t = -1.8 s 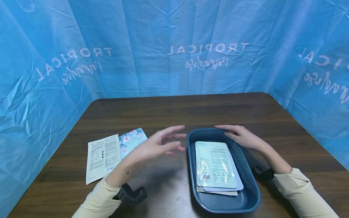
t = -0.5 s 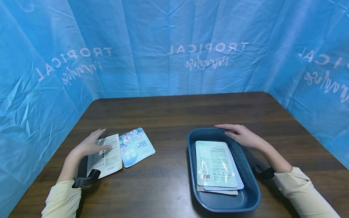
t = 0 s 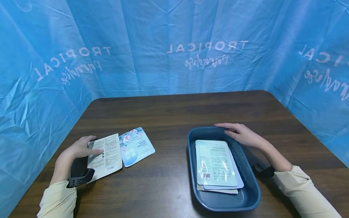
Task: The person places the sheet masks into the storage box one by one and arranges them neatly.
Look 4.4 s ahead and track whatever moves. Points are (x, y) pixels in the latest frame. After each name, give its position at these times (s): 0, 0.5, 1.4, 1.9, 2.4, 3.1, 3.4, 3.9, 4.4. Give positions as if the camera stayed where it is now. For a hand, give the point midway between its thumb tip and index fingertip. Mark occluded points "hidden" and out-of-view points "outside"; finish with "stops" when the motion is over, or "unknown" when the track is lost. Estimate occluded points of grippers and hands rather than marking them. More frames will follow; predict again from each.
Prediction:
cream sheet mask packet with black text: (104, 157) (109, 161) (116, 147) (150, 137) (184, 135) (212, 152) (216, 160) (215, 162) (215, 166)
left hand: (100, 145) (98, 148) (106, 123) (144, 115) (176, 115) (203, 129) (210, 133) (211, 135) (204, 131)

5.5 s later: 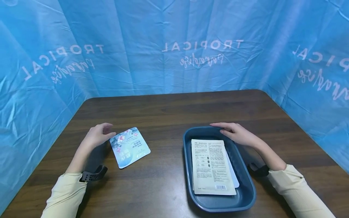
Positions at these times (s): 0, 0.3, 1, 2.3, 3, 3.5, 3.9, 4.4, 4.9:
blue floral sheet mask packet: (130, 147) (130, 147) (130, 148) (149, 130) (199, 141) (211, 153) (213, 156) (215, 163) (215, 164)
left hand: (116, 131) (117, 138) (121, 139) (139, 119) (187, 125) (202, 135) (204, 137) (205, 143) (202, 146)

